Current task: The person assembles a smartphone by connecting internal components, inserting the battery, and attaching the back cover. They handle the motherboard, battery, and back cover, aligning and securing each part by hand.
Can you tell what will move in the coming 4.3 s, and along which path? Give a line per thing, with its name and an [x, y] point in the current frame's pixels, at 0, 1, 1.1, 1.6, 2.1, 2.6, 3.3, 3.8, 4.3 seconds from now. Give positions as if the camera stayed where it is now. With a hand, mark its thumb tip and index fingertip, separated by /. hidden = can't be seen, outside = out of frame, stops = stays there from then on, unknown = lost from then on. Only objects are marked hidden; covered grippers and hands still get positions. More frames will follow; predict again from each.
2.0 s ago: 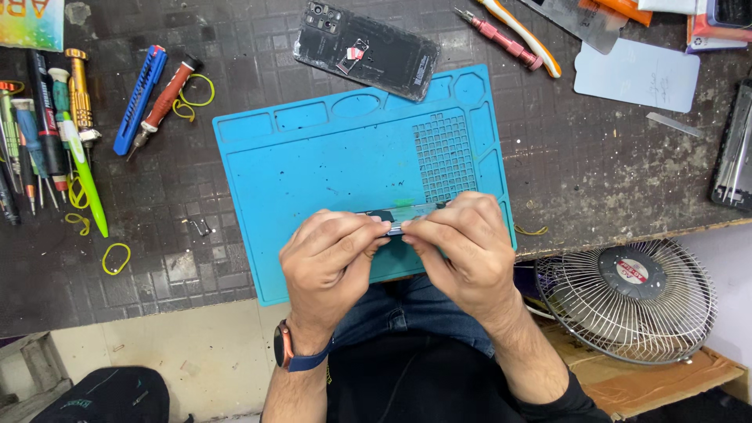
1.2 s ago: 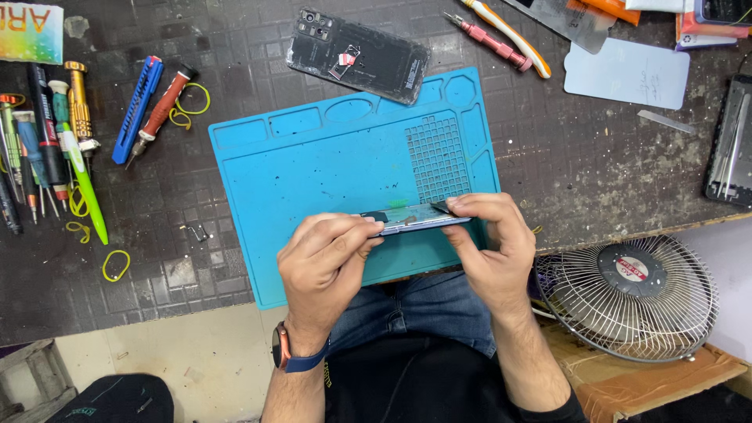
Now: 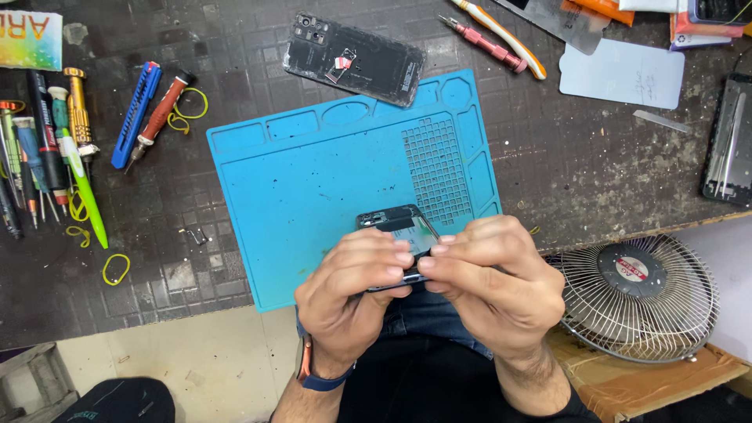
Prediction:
open blue smartphone body with screen: [402, 246] [386, 245] [394, 235] [386, 230] [390, 229] [396, 228] [393, 226] [391, 255] [403, 288]
left hand: [412, 281]/[395, 267] [324, 262]/[311, 241] [329, 250]/[308, 225] [382, 239]/[379, 224] [382, 237]/[385, 227] [385, 237]/[384, 228] [385, 235]/[383, 226] [367, 255]/[354, 241] [382, 274]/[367, 267]
right hand: [415, 279]/[430, 260] [411, 248]/[419, 234] [413, 245]/[414, 232] [400, 243]/[401, 220] [401, 240]/[405, 224] [441, 237]/[445, 224] [452, 236]/[461, 216] [431, 283]/[454, 264] [420, 334]/[444, 305]

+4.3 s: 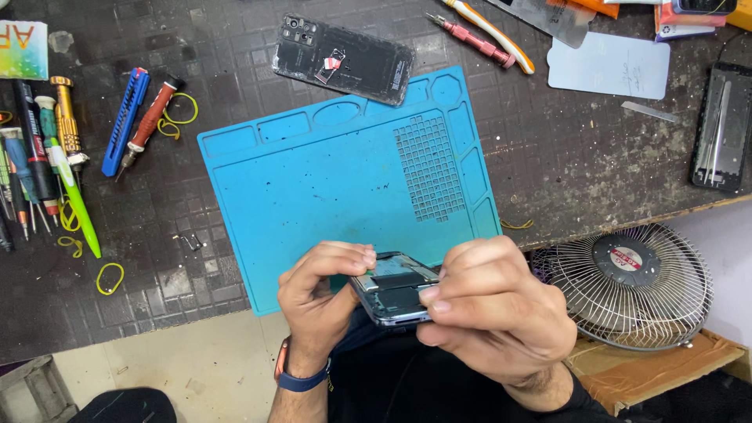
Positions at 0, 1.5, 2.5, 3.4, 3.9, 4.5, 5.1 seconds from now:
open blue smartphone body with screen: [397, 284] [402, 253] stops
left hand: [377, 273]/[362, 266] [390, 268]/[379, 254] [404, 281]/[374, 258] [404, 271]/[386, 247] [402, 277]/[385, 241] [408, 278]/[389, 249] [393, 276]/[374, 248]
right hand: [413, 328]/[436, 298] [428, 269]/[442, 253] [432, 266]/[441, 254] [436, 264]/[443, 240] [432, 261]/[447, 239] [429, 264]/[449, 257] [425, 255]/[444, 244]

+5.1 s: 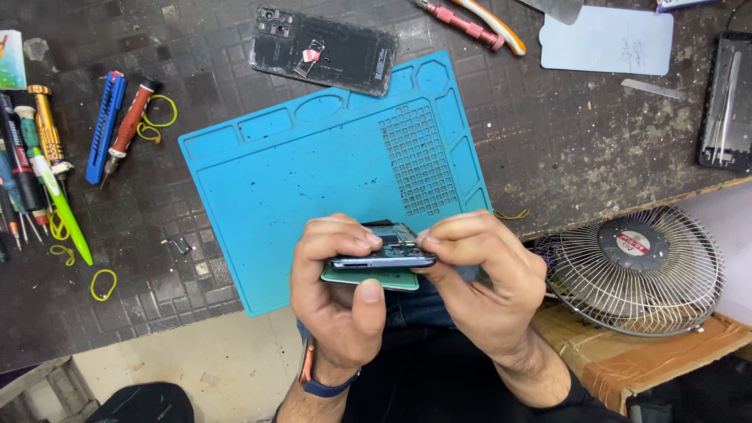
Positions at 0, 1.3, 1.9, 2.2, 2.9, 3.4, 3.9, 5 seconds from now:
open blue smartphone body with screen: [388, 247] [297, 258] [309, 247] [316, 240] [320, 226] [321, 221] [326, 224] [386, 232]
left hand: [378, 278]/[359, 249] [236, 290]/[248, 267] [248, 277]/[259, 258] [261, 264]/[267, 246] [270, 242]/[273, 227] [274, 234]/[272, 217] [282, 237]/[282, 225] [370, 261]/[366, 232]
right hand: [414, 254]/[433, 242] [344, 251]/[351, 235] [355, 234]/[360, 224] [367, 227]/[372, 218] [372, 217]/[378, 210] [375, 216]/[382, 206] [378, 219]/[382, 208] [406, 224]/[415, 203]

